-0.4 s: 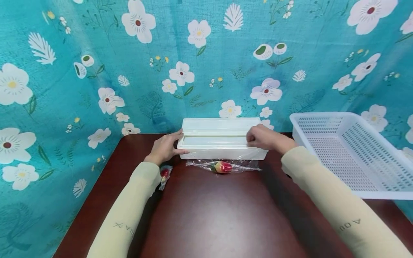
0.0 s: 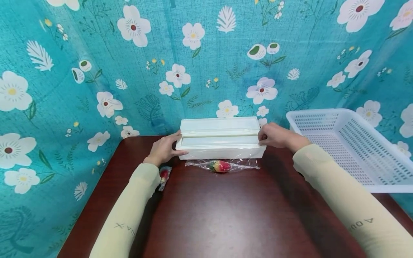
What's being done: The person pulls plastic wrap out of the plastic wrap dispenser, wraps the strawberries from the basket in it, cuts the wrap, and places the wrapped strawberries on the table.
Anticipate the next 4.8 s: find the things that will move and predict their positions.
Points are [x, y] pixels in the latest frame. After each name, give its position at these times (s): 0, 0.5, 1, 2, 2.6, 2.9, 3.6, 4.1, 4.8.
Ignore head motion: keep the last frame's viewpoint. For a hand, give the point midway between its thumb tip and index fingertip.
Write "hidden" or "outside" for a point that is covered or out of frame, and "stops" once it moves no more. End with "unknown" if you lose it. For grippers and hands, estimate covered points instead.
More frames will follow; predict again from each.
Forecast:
strawberry in clear plastic wrap: [221, 166] [221, 166] [221, 166] [221, 166] [222, 166] [224, 170] [226, 179] [227, 186] [226, 190]
left hand: [188, 143] [189, 143] [189, 143] [200, 165] [198, 169] [198, 175] [196, 180] [197, 188] [197, 191]
right hand: [263, 144] [263, 144] [249, 168] [256, 167] [261, 167] [264, 171] [266, 180] [271, 185] [268, 185]

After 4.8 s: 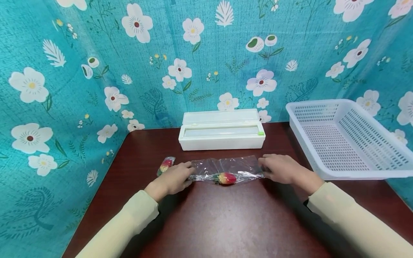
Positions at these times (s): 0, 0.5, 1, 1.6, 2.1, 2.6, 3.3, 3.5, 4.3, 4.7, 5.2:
strawberry in clear plastic wrap: [226, 178] [226, 178] [227, 179] [227, 173] [227, 172] [227, 172] [228, 171] [228, 170] [227, 160] [227, 161] [226, 164]
left hand: [198, 179] [201, 180] [198, 181] [198, 179] [201, 175] [202, 175] [200, 173] [200, 169] [202, 164] [214, 165] [211, 167]
right hand: [266, 174] [262, 179] [264, 179] [265, 176] [262, 174] [262, 175] [266, 173] [265, 169] [257, 161] [252, 165] [254, 165]

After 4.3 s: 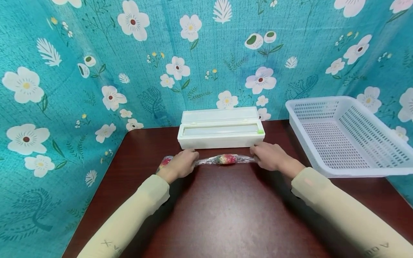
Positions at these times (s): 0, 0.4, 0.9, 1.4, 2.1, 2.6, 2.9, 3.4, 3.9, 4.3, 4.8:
strawberry in clear plastic wrap: [226, 159] [226, 159] [225, 163] [228, 175] [228, 178] [224, 178] [225, 174] [223, 171] [223, 171] [222, 171] [219, 173]
left hand: [201, 163] [214, 164] [210, 166] [210, 178] [214, 180] [214, 180] [216, 178] [218, 176] [217, 174] [216, 173] [224, 174]
right hand: [257, 159] [251, 163] [253, 164] [257, 176] [241, 178] [234, 181] [231, 177] [229, 175] [229, 175] [229, 175] [224, 176]

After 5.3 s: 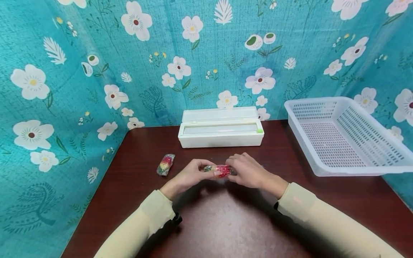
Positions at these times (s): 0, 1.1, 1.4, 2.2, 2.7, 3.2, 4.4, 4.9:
strawberry in clear plastic wrap: [220, 171] [222, 170] [222, 170] [215, 163] [221, 166] [220, 166] [224, 168] [224, 170]
left hand: [222, 172] [224, 170] [224, 170] [216, 164] [221, 167] [222, 165] [223, 165] [225, 169]
right hand: [231, 175] [230, 174] [230, 174] [238, 165] [228, 171] [229, 165] [227, 171] [228, 174]

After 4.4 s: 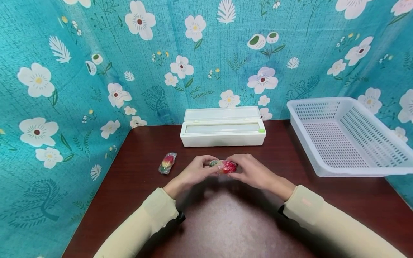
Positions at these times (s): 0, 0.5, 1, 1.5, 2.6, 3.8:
strawberry in clear plastic wrap: [225, 167] [226, 169] [226, 169] [225, 171] [215, 172] [175, 172]
left hand: [225, 165] [227, 169] [227, 168] [227, 170] [215, 174] [178, 174]

